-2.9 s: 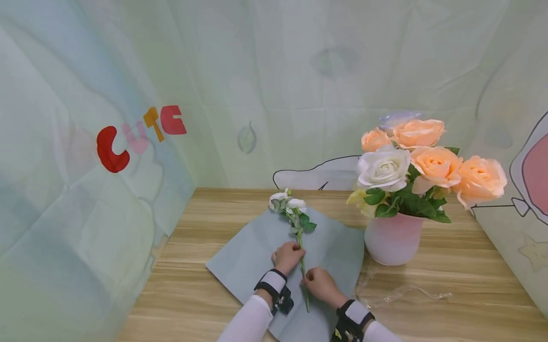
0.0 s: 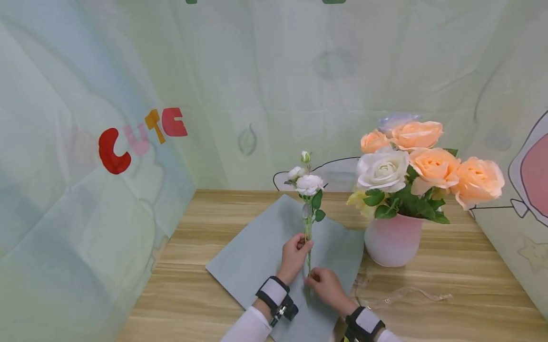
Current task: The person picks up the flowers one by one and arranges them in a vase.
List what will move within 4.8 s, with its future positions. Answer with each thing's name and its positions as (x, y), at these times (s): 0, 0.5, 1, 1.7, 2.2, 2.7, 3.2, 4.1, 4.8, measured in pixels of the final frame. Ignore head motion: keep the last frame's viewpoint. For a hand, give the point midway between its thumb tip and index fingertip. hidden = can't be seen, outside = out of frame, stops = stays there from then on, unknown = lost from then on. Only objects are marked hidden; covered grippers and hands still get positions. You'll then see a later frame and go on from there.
white flower sprig with two blooms and a bud: (308, 199) (310, 195) (313, 190) (316, 185) (323, 179) (329, 175) (335, 172) (354, 166) (395, 151)
left hand: (301, 237) (302, 234) (305, 232) (307, 230) (311, 228) (315, 228) (318, 230) (333, 227) (362, 209)
right hand: (297, 278) (298, 276) (299, 274) (298, 271) (299, 266) (303, 266) (306, 265) (318, 263) (343, 252)

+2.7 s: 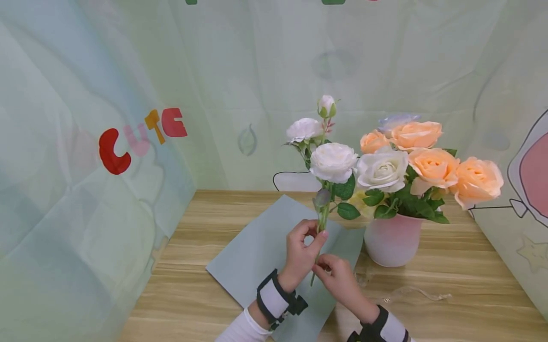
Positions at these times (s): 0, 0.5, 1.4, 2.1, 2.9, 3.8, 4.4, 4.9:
white flower sprig with two blooms and a bud: (329, 175) (335, 172) (354, 166) (395, 151) (411, 125) (424, 107) (430, 118) (428, 126)
left hand: (315, 228) (318, 229) (333, 227) (362, 209) (379, 189) (399, 170) (403, 175) (403, 178)
right hand: (303, 266) (306, 265) (318, 262) (342, 252) (367, 225) (384, 205) (391, 204) (391, 204)

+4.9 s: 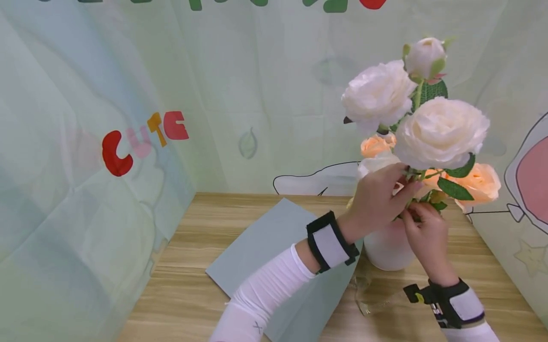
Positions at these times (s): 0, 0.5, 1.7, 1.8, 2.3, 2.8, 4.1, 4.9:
white flower sprig with two blooms and a bud: (428, 131) (435, 151) (413, 171) (411, 174) (405, 189) (402, 190) (433, 204) (425, 214)
left hand: (404, 181) (403, 195) (397, 196) (395, 199) (393, 202) (385, 199) (404, 203) (394, 221)
right hand: (392, 207) (391, 209) (395, 207) (396, 209) (399, 216) (396, 212) (408, 215) (414, 220)

